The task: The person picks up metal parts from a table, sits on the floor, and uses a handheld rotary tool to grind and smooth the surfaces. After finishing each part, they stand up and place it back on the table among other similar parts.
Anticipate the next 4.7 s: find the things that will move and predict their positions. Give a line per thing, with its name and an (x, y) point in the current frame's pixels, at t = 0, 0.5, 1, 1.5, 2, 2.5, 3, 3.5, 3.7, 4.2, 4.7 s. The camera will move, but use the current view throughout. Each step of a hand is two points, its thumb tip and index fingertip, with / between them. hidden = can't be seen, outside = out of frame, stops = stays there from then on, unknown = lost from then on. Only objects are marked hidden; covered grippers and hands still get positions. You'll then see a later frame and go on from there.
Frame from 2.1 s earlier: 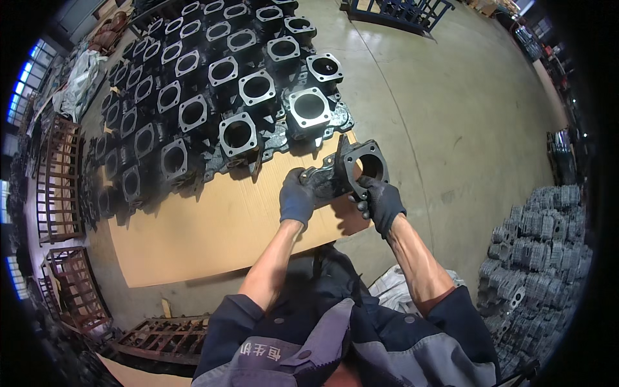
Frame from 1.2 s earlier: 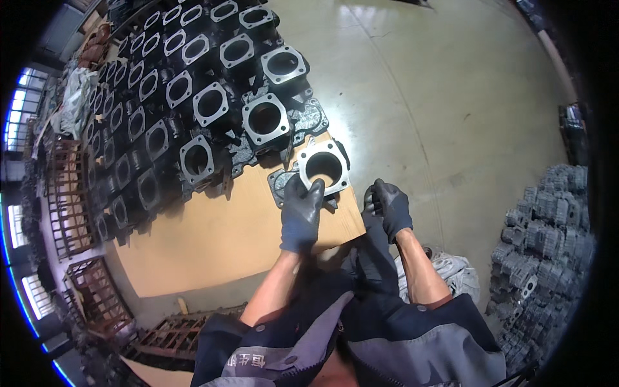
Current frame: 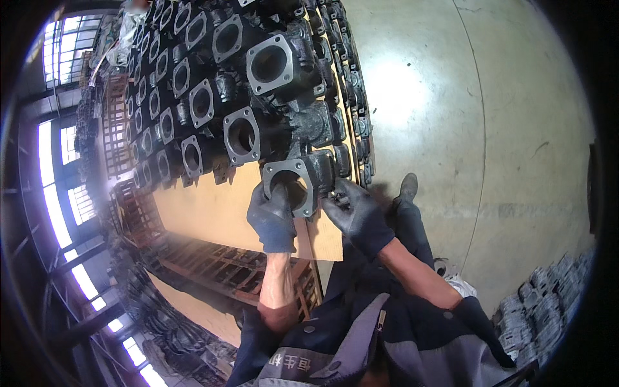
black cast metal housing with square flange: (300, 181) (298, 182) (294, 185) (287, 191) (290, 188) (288, 193) (287, 195) (295, 174) stops
left hand: (280, 183)/(277, 180) (275, 185)/(271, 180) (273, 186)/(269, 183) (265, 188)/(261, 185) (260, 189)/(257, 188) (268, 193)/(265, 188) (264, 197)/(261, 191) (268, 177)/(263, 170) (252, 187)/(250, 172) (279, 238)/(265, 228) (322, 281)/(307, 275)
right hand: (328, 204)/(335, 185) (349, 194)/(352, 187) (333, 202)/(335, 198) (327, 207)/(331, 200) (328, 207)/(330, 198) (329, 209)/(332, 203) (330, 208)/(330, 204) (363, 217)/(362, 215) (393, 224)/(391, 222) (455, 233)/(455, 228) (473, 232)/(469, 234)

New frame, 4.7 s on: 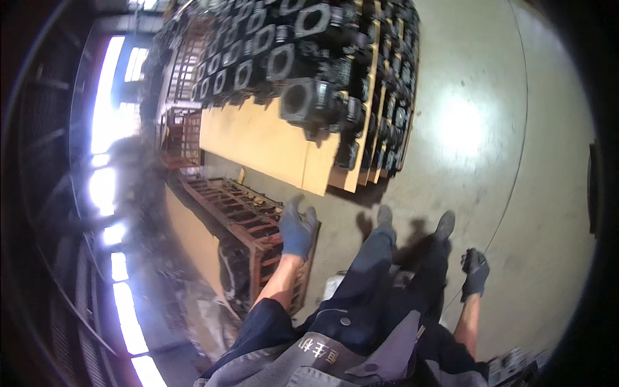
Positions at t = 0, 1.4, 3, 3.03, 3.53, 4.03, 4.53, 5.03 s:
black cast metal housing with square flange: (314, 104) (300, 106) (326, 107) (326, 106) (322, 110) (330, 108) stops
left hand: (309, 208)/(299, 197) (245, 238)/(244, 234) (305, 115)/(306, 106) (304, 115)/(306, 106) (303, 118)/(303, 109) (307, 116)/(305, 101) (244, 156)/(243, 145) (225, 188)/(226, 183)
right hand: (472, 250)/(468, 253) (294, 115)/(291, 96) (351, 128)/(361, 108) (351, 129)/(361, 109) (352, 132)/(362, 111) (358, 131)/(368, 117) (370, 137)/(386, 129) (275, 172)/(284, 172)

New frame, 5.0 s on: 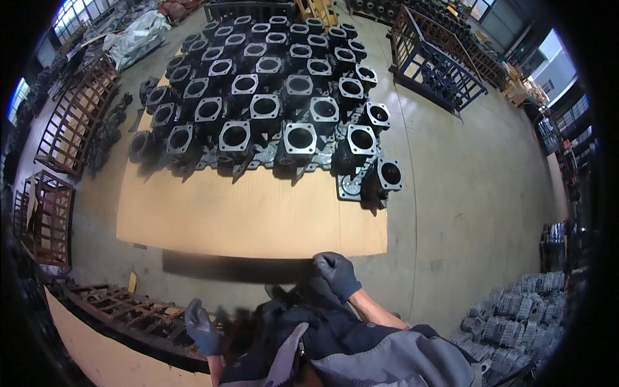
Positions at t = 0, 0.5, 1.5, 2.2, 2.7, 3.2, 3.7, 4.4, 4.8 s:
black cast metal housing with square flange: hidden hidden hidden hidden (115, 133) (115, 133) (115, 133) (120, 121) (120, 127)
left hand: (201, 310)/(196, 302) (194, 335)/(187, 329) (118, 318)/(118, 319) (75, 269)/(75, 268) (92, 254)/(93, 257) (80, 191)/(82, 196) (81, 133)/(81, 135) (122, 117)/(119, 116) (121, 122)/(120, 123)
right hand: (320, 259)/(319, 258) (282, 220)/(282, 218) (143, 220)/(145, 219) (110, 211)/(116, 210) (114, 138)/(119, 138) (124, 114)/(129, 114) (140, 96)/(145, 97) (175, 88)/(181, 88) (177, 91)/(180, 93)

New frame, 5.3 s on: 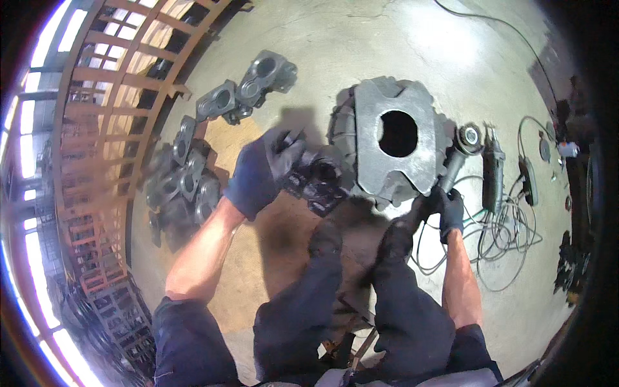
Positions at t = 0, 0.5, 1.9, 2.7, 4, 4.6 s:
black cast metal housing with square flange: (313, 176) (409, 160) (395, 137) stops
angle grinder with red wire cup brush: (458, 160) (456, 158) (511, 214) (501, 192) (479, 175) (474, 168)
left hand: (300, 145)/(293, 139) (419, 129)/(402, 122) (498, 260)/(493, 227) (496, 267)/(501, 231) (509, 249)/(513, 237) (511, 245)/(511, 237)
right hand: (440, 189)/(445, 188) (430, 184)/(437, 185) (535, 216)/(509, 195) (505, 197)/(506, 178) (481, 206)/(488, 175) (479, 201)/(489, 169)

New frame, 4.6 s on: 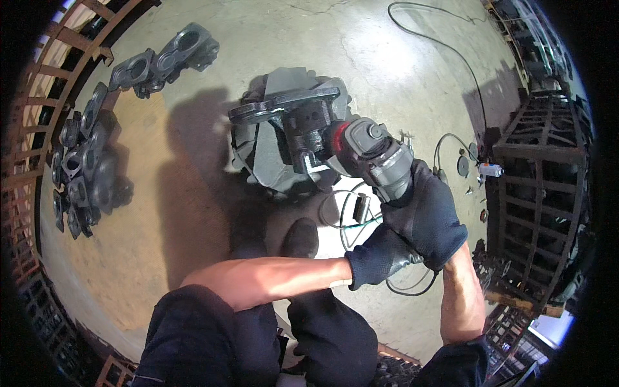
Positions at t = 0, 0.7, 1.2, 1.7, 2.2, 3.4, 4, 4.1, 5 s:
angle grinder with red wire cup brush: (385, 172) (373, 172) (382, 158) (394, 160) (395, 163) (398, 162) (401, 170) (415, 170) (428, 190)
left hand: (419, 251)/(419, 243) (415, 249)/(416, 228) (420, 245)/(420, 223) (418, 243)/(421, 219) (424, 247)/(422, 219) (415, 249)/(418, 233) (416, 252)/(418, 240) (419, 252)/(420, 242) (393, 263)/(389, 240)
right hand: (386, 205)/(401, 175) (377, 204)/(392, 178) (385, 196)/(398, 170) (386, 197)/(401, 173) (389, 200)/(404, 179) (386, 202)/(401, 179) (389, 205)/(404, 183) (395, 203)/(409, 182) (392, 217)/(394, 207)

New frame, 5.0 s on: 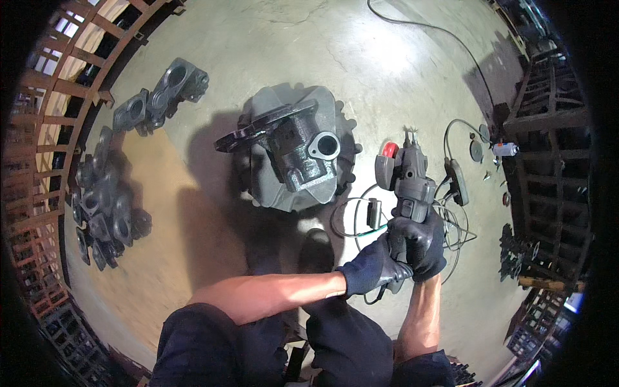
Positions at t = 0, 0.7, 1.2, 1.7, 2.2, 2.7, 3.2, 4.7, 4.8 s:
black cast metal housing with square flange: (294, 145) (294, 145) (294, 145) (294, 145) (299, 149) (313, 163) (327, 175) (302, 147) (302, 146)
angle grinder with red wire cup brush: (410, 198) (408, 181) (401, 171) (383, 169) (367, 166) stops
small metal cylinder: (373, 213) (373, 213) (373, 213) (373, 213) (373, 213) (373, 213) (373, 213) (384, 209) (390, 208)
left hand: (409, 268)/(406, 244) (375, 243)/(361, 213) (353, 226)/(346, 205) (351, 230)/(345, 210) (311, 117)/(302, 92) (325, 150)/(324, 133) (348, 131)/(341, 121) (299, 113)/(306, 102) (309, 111)/(304, 106)
right hand: (401, 222)/(404, 210) (387, 192)/(375, 188) (370, 163)/(360, 163) (359, 174)/(360, 179) (408, 185)/(418, 182) (408, 184)/(418, 186) (407, 183)/(416, 186) (377, 213)/(383, 217) (384, 213)/(386, 213)

